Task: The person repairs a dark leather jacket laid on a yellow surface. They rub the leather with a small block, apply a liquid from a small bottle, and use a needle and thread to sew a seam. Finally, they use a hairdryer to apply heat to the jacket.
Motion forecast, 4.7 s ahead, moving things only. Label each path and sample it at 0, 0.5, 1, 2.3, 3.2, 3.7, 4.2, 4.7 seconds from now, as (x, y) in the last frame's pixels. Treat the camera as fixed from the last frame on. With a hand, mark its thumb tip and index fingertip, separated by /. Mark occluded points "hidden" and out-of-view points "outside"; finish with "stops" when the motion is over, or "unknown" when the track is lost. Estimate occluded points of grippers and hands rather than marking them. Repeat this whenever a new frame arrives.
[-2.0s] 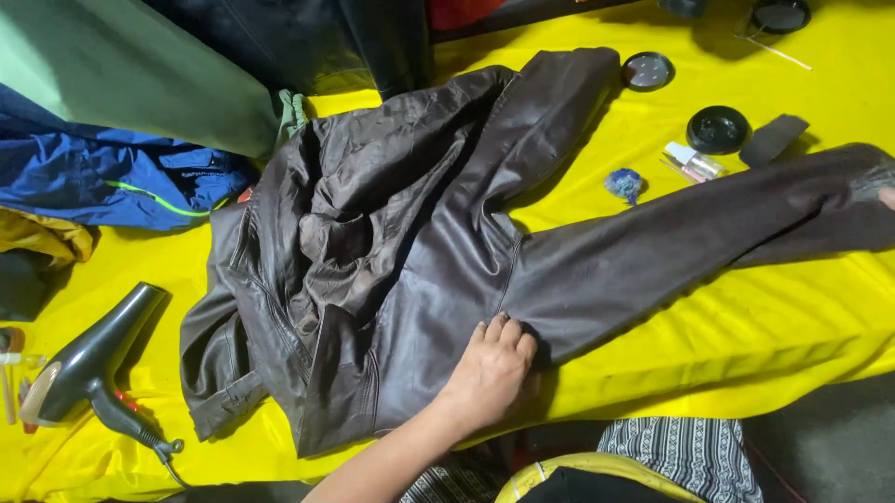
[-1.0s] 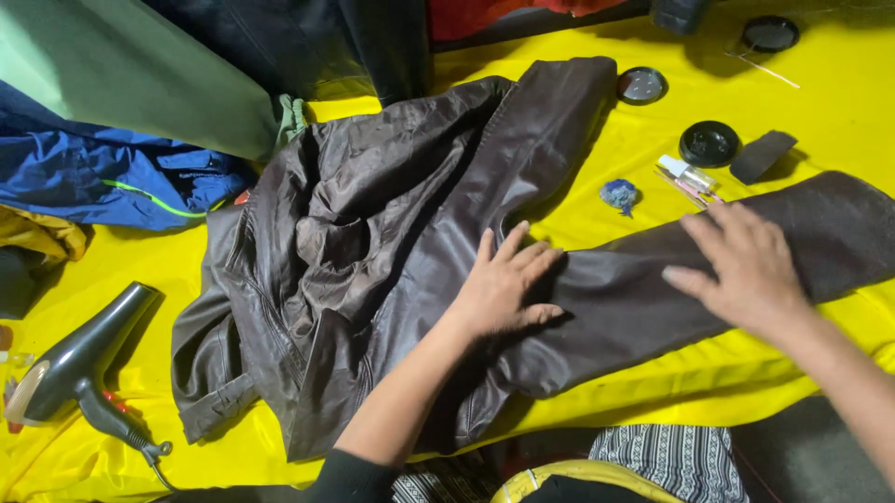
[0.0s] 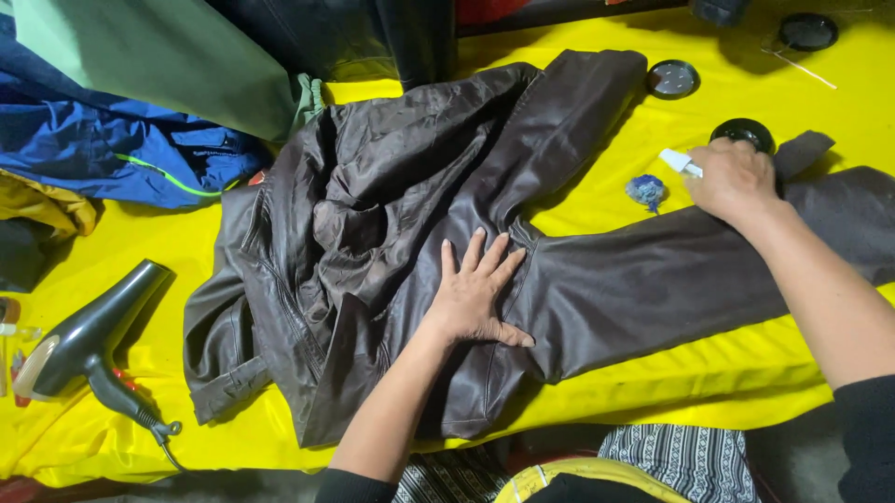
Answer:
small dark sanding pad: (803, 154) (793, 155) (580, 258) hidden (514, 308) (523, 332) (513, 331) hidden
left hand: (529, 348)/(520, 250) (530, 349)/(524, 247) (530, 354)/(523, 251) (519, 453)/(522, 397) (511, 453)/(514, 403) (515, 455)/(517, 402) (520, 471)/(513, 414) (518, 462)/(512, 413)
right hand: (686, 176)/(694, 155) (769, 170)/(811, 123) (586, 267)/(569, 233) (545, 311)/(519, 306) (532, 318)/(522, 267) (529, 345)/(518, 315) (536, 318)/(524, 306) (510, 388)/(500, 379)

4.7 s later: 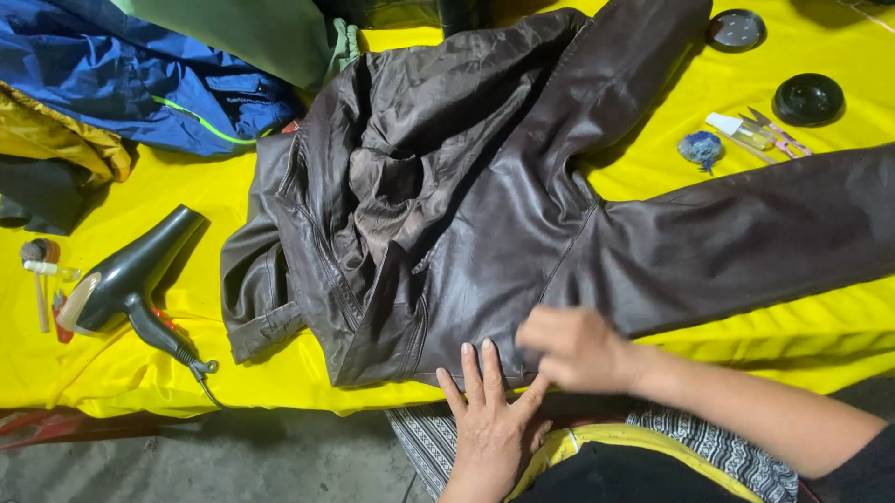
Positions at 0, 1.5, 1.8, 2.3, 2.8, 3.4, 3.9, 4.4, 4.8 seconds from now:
small dark sanding pad: hidden (657, 269) (659, 268) (646, 278) (621, 299) hidden hidden hidden hidden
left hand: (549, 420)/(548, 370) (504, 391)/(505, 359) (485, 372)/(487, 354) (497, 400)/(512, 360) (502, 388)/(510, 365) (503, 394)/(498, 366) (500, 392)/(496, 368) (501, 391)/(495, 369) (503, 388)/(489, 374)
right hand: (546, 346)/(537, 337) (649, 277)/(662, 254) (657, 273)/(666, 251) (624, 295)/(631, 267) (616, 309)/(596, 294) (559, 336)/(534, 317) (580, 268)/(560, 249) (586, 252)/(569, 237) (521, 330)/(505, 326)

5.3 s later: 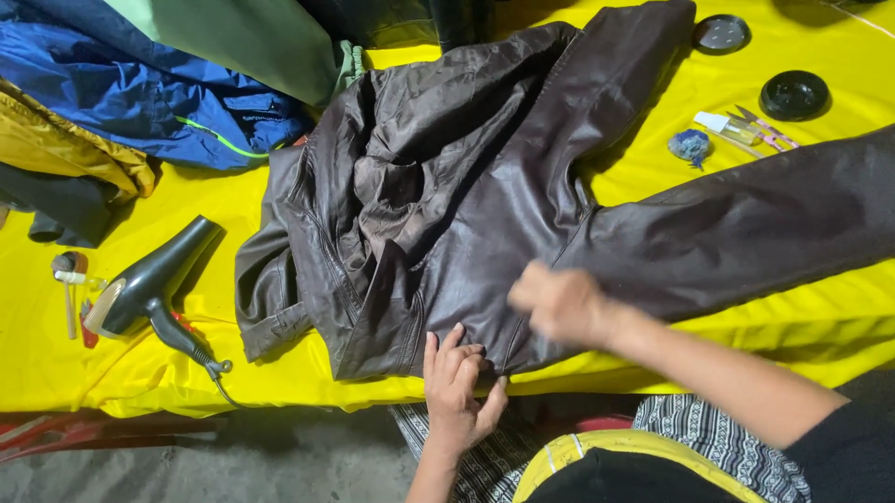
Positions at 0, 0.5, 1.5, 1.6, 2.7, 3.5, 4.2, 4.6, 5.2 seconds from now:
small dark sanding pad: hidden hidden hidden (601, 241) hidden hidden hidden (819, 86) (777, 63)
right hand: (541, 299)/(530, 299) (680, 282)/(664, 265) (681, 203)/(672, 178) (617, 253)/(591, 229) (661, 314)/(639, 309) (634, 276)/(605, 258) (712, 205)/(690, 193) (793, 101)/(824, 66) (758, 94)/(794, 41)

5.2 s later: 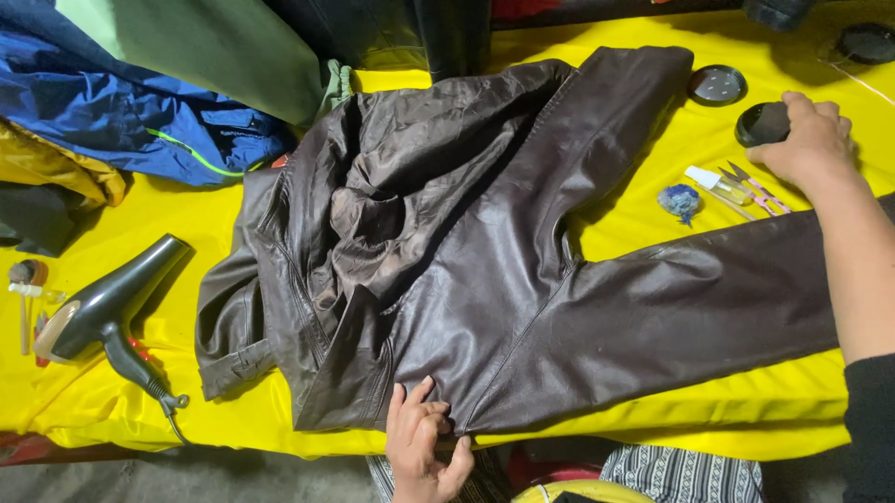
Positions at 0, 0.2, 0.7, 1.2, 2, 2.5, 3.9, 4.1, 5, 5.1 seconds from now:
small blue cloth wad: (680, 201) (680, 201) (680, 201) (680, 201) (668, 199) (584, 295) (546, 304) (498, 408) (678, 325) (646, 340)
left hand: (465, 437)/(446, 432) (463, 436)/(444, 435) (466, 434)/(442, 437) (465, 433)/(443, 435) (464, 432)/(442, 435) (465, 431)/(442, 436) (470, 432)/(444, 435) (469, 428)/(443, 433) (485, 405)/(467, 368) (484, 404)/(467, 369)
right hand: (750, 149)/(788, 98) (743, 147)/(826, 66) (680, 332)/(672, 280) (598, 360)/(589, 311) (678, 204)/(673, 185) (607, 303)/(595, 292) (559, 315)/(545, 306) (515, 417)/(496, 415) (684, 338)/(664, 323) (665, 346)/(643, 329)

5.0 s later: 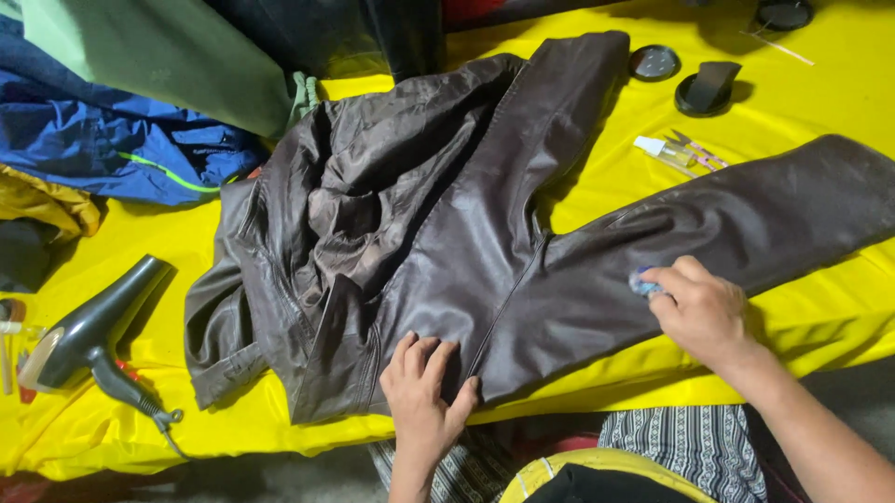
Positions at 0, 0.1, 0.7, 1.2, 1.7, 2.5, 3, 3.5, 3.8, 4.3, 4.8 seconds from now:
small blue cloth wad: (643, 282) (617, 300) (708, 138) stops
small spray bottle with white top: (663, 151) (663, 151) (663, 151) (658, 133) (569, 254) (501, 314) (563, 260) (490, 366) (484, 367) (526, 354) (628, 298)
left hand: (475, 379)/(455, 346) (474, 378)/(454, 347) (468, 376)/(453, 350) (466, 377)/(452, 352) (463, 377)/(456, 350) (461, 370)/(455, 348) (458, 370)/(453, 350) (450, 374)/(452, 346) (446, 379)/(443, 342) (467, 369)/(448, 343) (464, 370)/(455, 351)
right hand: (652, 297)/(634, 286) (637, 307)/(616, 295) (719, 144)/(712, 121) (649, 143)/(663, 129) (565, 273)/(548, 248) (504, 339)/(489, 311) (554, 288)/(541, 260) (497, 372)/(472, 357) (478, 381)/(463, 360) (524, 363)/(508, 342) (618, 307)/(606, 280)

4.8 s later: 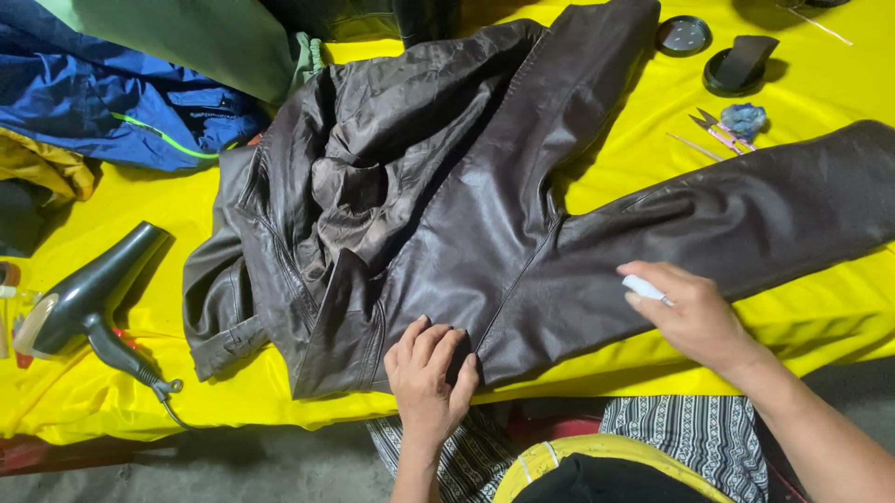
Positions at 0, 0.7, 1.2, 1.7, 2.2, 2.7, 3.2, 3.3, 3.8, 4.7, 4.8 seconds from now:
small spray bottle with white top: (647, 289) (668, 215) (672, 175) (681, 167) (602, 196) (619, 202) (614, 204) (590, 222) (623, 187) (585, 312) (629, 263)
left hand: (471, 355)/(462, 336) (471, 356)/(464, 336) (476, 348)/(455, 319) (567, 226)/(554, 209) (555, 248)/(551, 193) (555, 274)/(554, 202) (553, 281)/(553, 201) (552, 281)/(553, 201) (553, 283)/(553, 200) (555, 262)/(556, 198) (556, 263)/(556, 198)
right hand: (632, 297)/(622, 268) (640, 212)/(642, 196) (654, 178)/(656, 166) (659, 184)/(663, 163) (592, 197)/(580, 186) (604, 206)/(602, 181) (596, 221)/(584, 192) (587, 225)/(572, 199) (605, 189)/(609, 166) (575, 328)/(565, 284) (613, 283)/(612, 241)

